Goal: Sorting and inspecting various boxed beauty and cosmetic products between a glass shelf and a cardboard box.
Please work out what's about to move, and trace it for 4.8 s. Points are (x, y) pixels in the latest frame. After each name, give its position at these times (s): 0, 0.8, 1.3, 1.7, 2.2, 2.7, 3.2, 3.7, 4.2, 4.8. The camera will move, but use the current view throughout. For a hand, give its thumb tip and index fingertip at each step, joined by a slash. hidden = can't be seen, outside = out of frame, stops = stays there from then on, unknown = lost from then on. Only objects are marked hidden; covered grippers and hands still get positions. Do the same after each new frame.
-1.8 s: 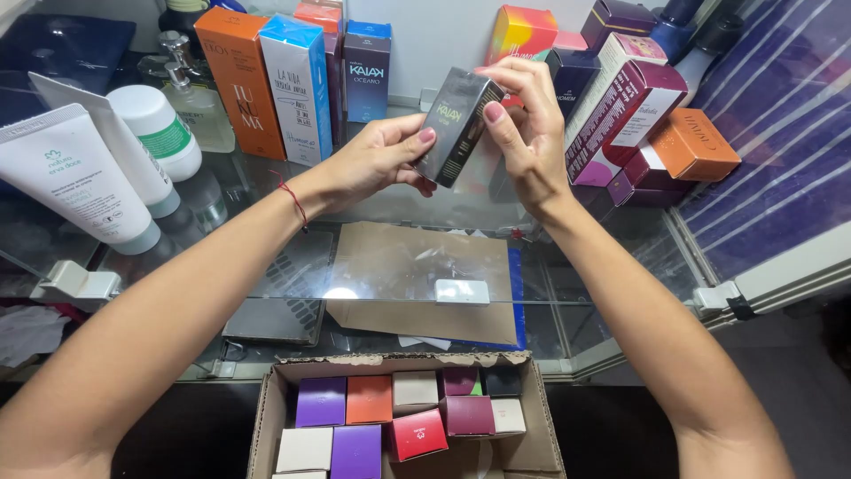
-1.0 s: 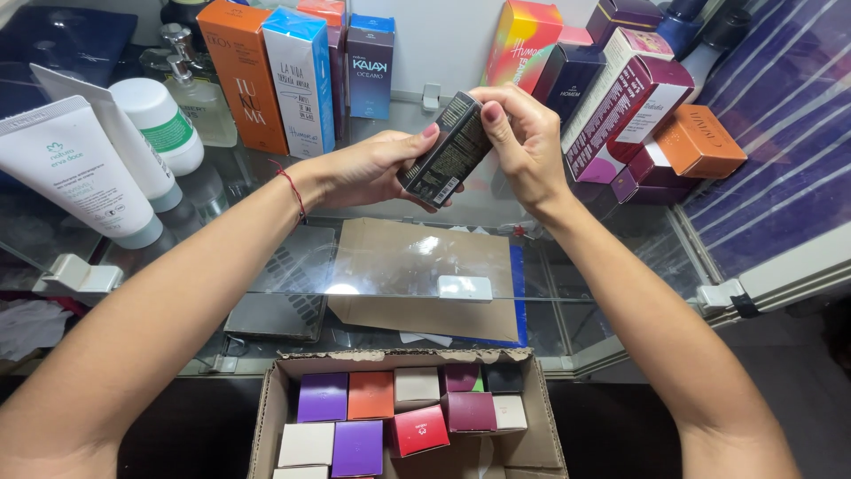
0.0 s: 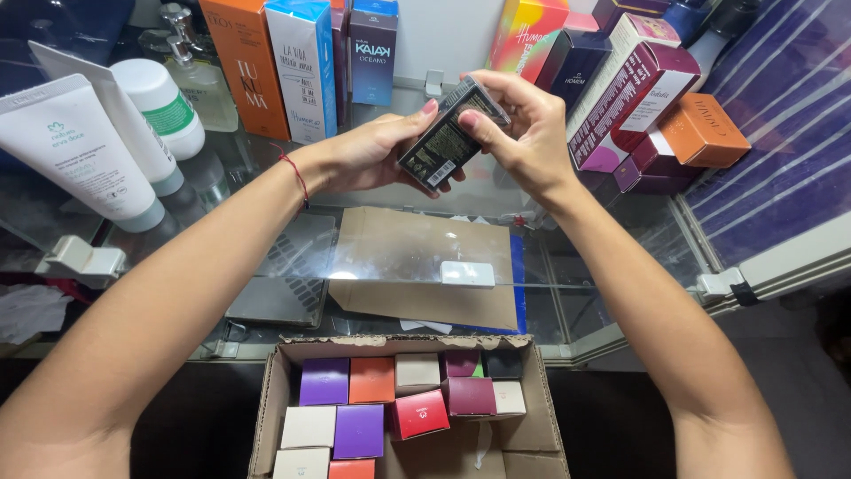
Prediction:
dark gray Kaiak box: (451, 136) outside outside (405, 472) (405, 455) stops
red and yellow Humor box: (528, 33) (528, 33) (528, 33) (528, 33) (528, 33) (528, 33) (524, 50) (499, 94) (492, 123) (484, 126)
left hand: (435, 106)/(468, 153) (454, 131)/(450, 186) (459, 133)/(454, 186) (459, 135)/(452, 187) (451, 149)/(439, 180) (444, 151)/(412, 160) (443, 148)/(420, 164) (459, 179)/(441, 60) (464, 202)/(459, 103) (464, 198)/(459, 117)
right hand: (463, 116)/(464, 81) outside (387, 457)/(404, 466) (397, 449)/(407, 464) (368, 392)/(403, 386) (506, 66)/outside (507, 68)/(550, 31) (492, 75)/(521, 45) (518, 69)/(503, 64) (521, 71)/(506, 68)

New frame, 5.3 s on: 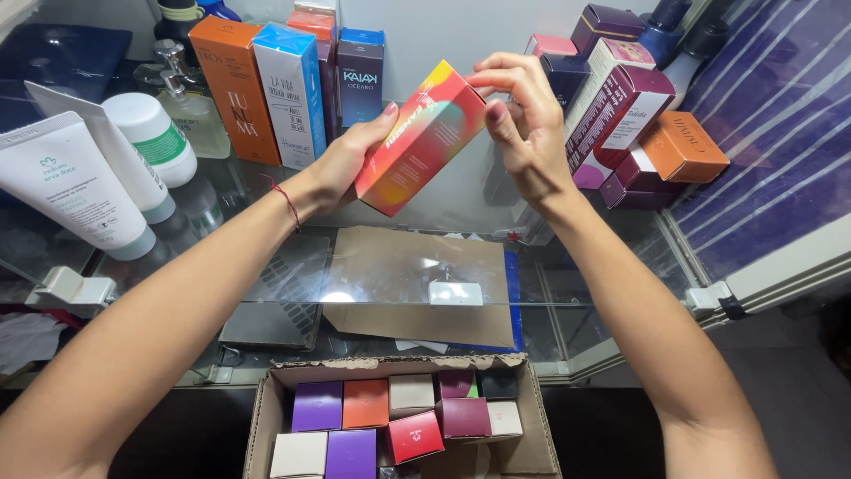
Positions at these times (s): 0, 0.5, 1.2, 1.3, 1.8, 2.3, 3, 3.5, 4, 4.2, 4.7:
red and yellow Humor box: (420, 140) (419, 168) (427, 158) (424, 158) (556, 372) outside (513, 453) stops
navy Homem box: (565, 75) (565, 75) (565, 75) (565, 75) (565, 75) (565, 75) (565, 75) (565, 75) (521, 113) (525, 112) (483, 110)
left hand: (397, 106)/(423, 146) (414, 124)/(442, 179) (418, 126)/(440, 168) (416, 125)/(435, 161) (421, 152)/(444, 165) (422, 158)/(442, 165) (423, 163)/(444, 168) (428, 165)/(440, 169) (437, 171)/(427, 183) (437, 171)/(427, 183) (442, 185)/(433, 119)
right hand: (495, 107)/(467, 87) (462, 143)/(452, 109) (478, 116)/(449, 84) (453, 130)/(450, 88) (605, 399)/(608, 293) outside/(500, 457) (517, 460)/(520, 396) (506, 130)/(535, 40) (540, 126)/(542, 53) (553, 117)/(540, 68) (497, 98)/(510, 67)

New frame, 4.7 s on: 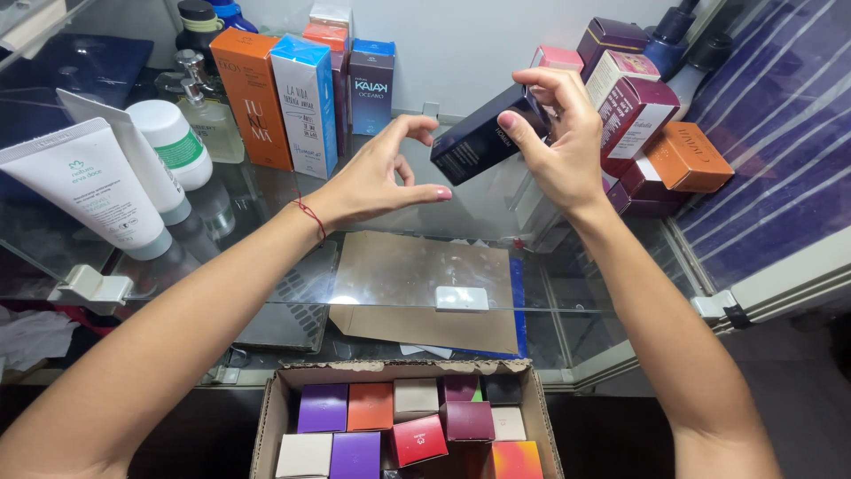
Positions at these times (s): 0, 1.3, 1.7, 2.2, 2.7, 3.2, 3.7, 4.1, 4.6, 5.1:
navy Homem box: (489, 134) (472, 182) (462, 152) (461, 162) (460, 178) (462, 178) (471, 176) (489, 457) (463, 455) (463, 454)
left hand: (448, 194)/(440, 129) (452, 237)/(445, 211) (430, 138)/(429, 179) (431, 144)/(447, 182) (443, 175)/(464, 188) (438, 177)/(463, 182) (427, 145)/(444, 179) (443, 168)/(424, 202) (445, 181)/(417, 205) (444, 184)/(415, 208)
right hand: (503, 110)/(516, 79) (508, 114)/(484, 108) (493, 139)/(478, 88) (480, 165)/(490, 125) (502, 123)/(468, 119) (534, 111)/(468, 119) (490, 149)/(486, 122) outside/(481, 403) (475, 471)/(472, 472) outside/(454, 464)

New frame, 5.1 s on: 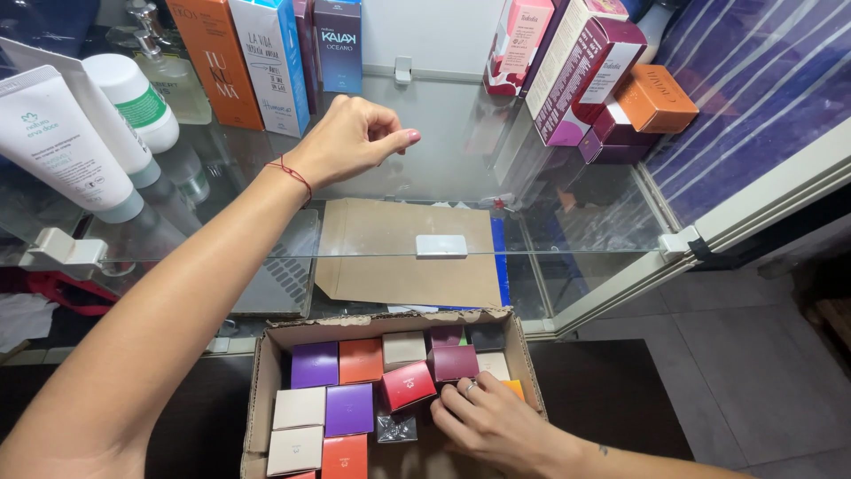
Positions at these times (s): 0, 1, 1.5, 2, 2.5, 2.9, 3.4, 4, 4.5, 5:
maroon and pink Tododia box: (590, 82) (592, 94) (460, 114) (441, 122) (443, 122) (439, 119) (430, 108) (415, 131) (415, 136) (505, 404)
left hand: (417, 136)/(390, 162) (420, 142)/(387, 162) (411, 180)/(411, 120) (404, 170)/(409, 131) (405, 174)/(407, 135) (420, 209)/(413, 98) (401, 153)/(404, 114) (377, 100)/(388, 163) (377, 104)/(386, 160) (359, 82)/(400, 147)
right hand: (446, 420)/(441, 403) (607, 102)/(624, 45) (500, 75)/(510, 48) (504, 75)/(494, 65) (512, 77)/(493, 67) (502, 86)/(497, 65) (491, 93)/(486, 55) (480, 110)/(465, 57) (452, 133)/(459, 71) (538, 435)/(527, 358)

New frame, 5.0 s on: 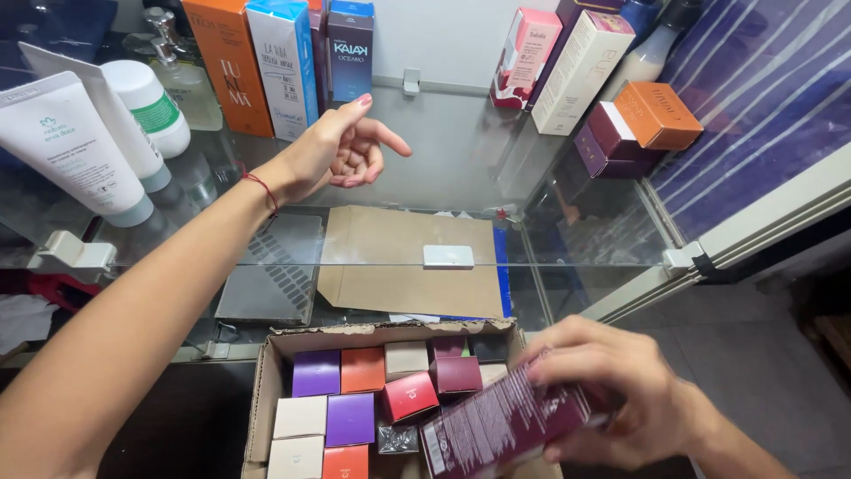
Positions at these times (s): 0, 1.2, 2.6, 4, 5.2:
cream Una box: (582, 72) (582, 72) (558, 74) (447, 125) (410, 116)
left hand: (370, 96)/(407, 159) (374, 104)/(404, 165) (406, 157)/(398, 179) (414, 196)/(417, 165) (363, 100)/(355, 143)
right hand: (546, 455)/(535, 377) (495, 455)/(494, 447) (529, 74)/(568, 15) (528, 68)/(485, 66) (444, 136)/(475, 47)

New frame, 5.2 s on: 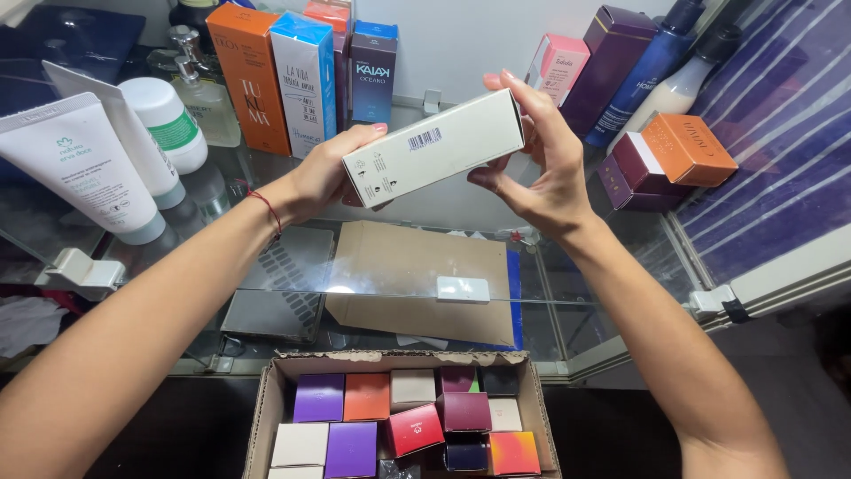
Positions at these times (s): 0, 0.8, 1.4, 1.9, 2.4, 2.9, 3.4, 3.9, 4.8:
cream Una box: (433, 149) (463, 173) (461, 174) outside outside outside stops
tall dark purple box: (605, 69) (605, 69) (605, 69) (605, 69) (605, 69) (605, 69) (605, 69) (587, 74) (493, 149)
left hand: (385, 126)/(374, 168) (420, 204)/(433, 198) (421, 191)/(425, 200) (423, 174)/(398, 212) (424, 180)/(389, 217) (429, 192)/(388, 220) (423, 188)/(373, 208) (424, 192)/(375, 206) (430, 208)/(423, 149)
right hand: (466, 167)/(504, 80) (507, 145)/(496, 97) (506, 150)/(497, 98) outside/(551, 410) outside (498, 473)/(477, 460) (573, 82)/(606, 13) (577, 83)/(623, 9) (533, 111)/(567, 56)

